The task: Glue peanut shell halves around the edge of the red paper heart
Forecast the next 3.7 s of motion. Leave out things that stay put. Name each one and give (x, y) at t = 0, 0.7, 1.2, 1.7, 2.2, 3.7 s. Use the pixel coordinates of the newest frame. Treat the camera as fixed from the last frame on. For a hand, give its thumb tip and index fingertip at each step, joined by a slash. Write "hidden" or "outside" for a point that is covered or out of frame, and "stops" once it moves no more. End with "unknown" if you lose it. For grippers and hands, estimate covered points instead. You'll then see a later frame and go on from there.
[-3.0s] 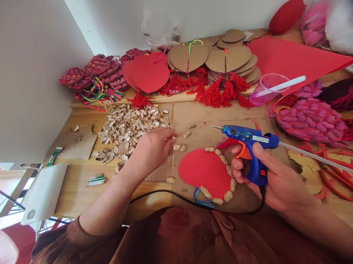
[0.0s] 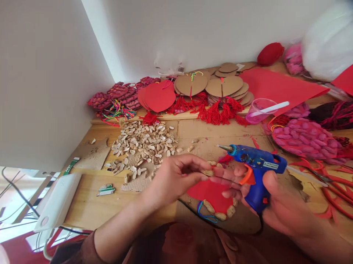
blue hot glue gun: (258, 164) hidden hidden (256, 177) stops
peanut shell half: (208, 173) (204, 163) (202, 157) (203, 158) stops
left hand: (207, 176)/(209, 169) (215, 171)/(218, 164) (202, 159)/(202, 158) (205, 160)/(203, 161) stops

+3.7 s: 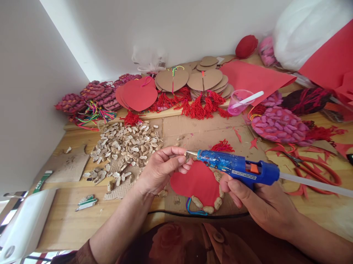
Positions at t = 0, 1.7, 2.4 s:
peanut shell half: (187, 156) (184, 154) (181, 152)
left hand: (188, 158)/(186, 155) (184, 155)/(183, 156) (182, 153)/(181, 155)

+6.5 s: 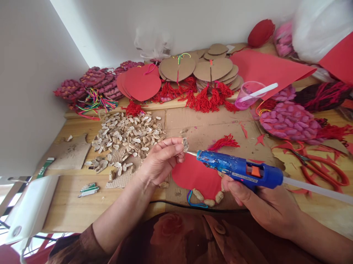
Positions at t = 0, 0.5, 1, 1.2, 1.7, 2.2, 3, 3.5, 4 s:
blue hot glue gun: (240, 169) (240, 168) (238, 153) (235, 147) stops
peanut shell half: (185, 145) (185, 145) (175, 140) (181, 145) (191, 153) (190, 153) hidden hidden hidden
left hand: (184, 145)/(183, 148) (184, 145)/(184, 147) (177, 142)/(175, 144) (187, 153)/(187, 149) (186, 153)/(189, 151) (188, 152)/(189, 153) (191, 154)/(194, 152) (194, 158)/(194, 158) (193, 159)/(195, 157)
right hand: (227, 184)/(231, 193) (228, 183)/(231, 192) (229, 163)/(226, 172) (229, 150)/(219, 158) (230, 150)/(217, 151) stops

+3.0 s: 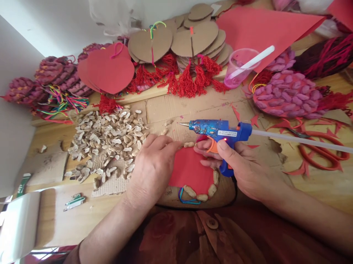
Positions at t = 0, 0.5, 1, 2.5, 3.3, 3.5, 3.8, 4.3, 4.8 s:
left hand: (177, 149)/(181, 146) (182, 153)/(182, 152) (180, 155)/(183, 151) (173, 159)/(183, 149) (176, 147)/(182, 147) (175, 146)/(182, 148) (174, 147)/(183, 147) (171, 149)/(176, 142) (174, 147)/(178, 145)

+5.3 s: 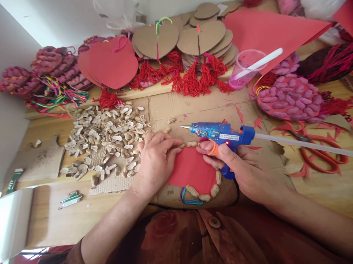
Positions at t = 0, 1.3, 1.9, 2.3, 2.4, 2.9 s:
left hand: (176, 147)/(181, 145) (180, 148)/(183, 145) (180, 147)/(183, 147) (181, 145)/(183, 147) (181, 145)/(183, 147) (178, 156)/(195, 146)
right hand: (218, 145)/(204, 146) (218, 147)/(203, 148) (217, 147)/(205, 146) (217, 147)/(204, 147) (218, 147)/(205, 148) (223, 141)/(213, 147)

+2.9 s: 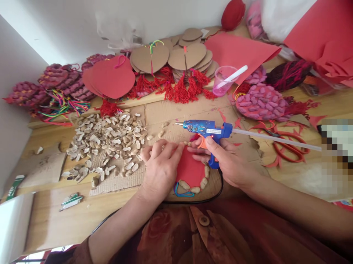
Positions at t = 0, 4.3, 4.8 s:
left hand: (171, 155)/(185, 145) (298, 193)/(294, 175) unknown

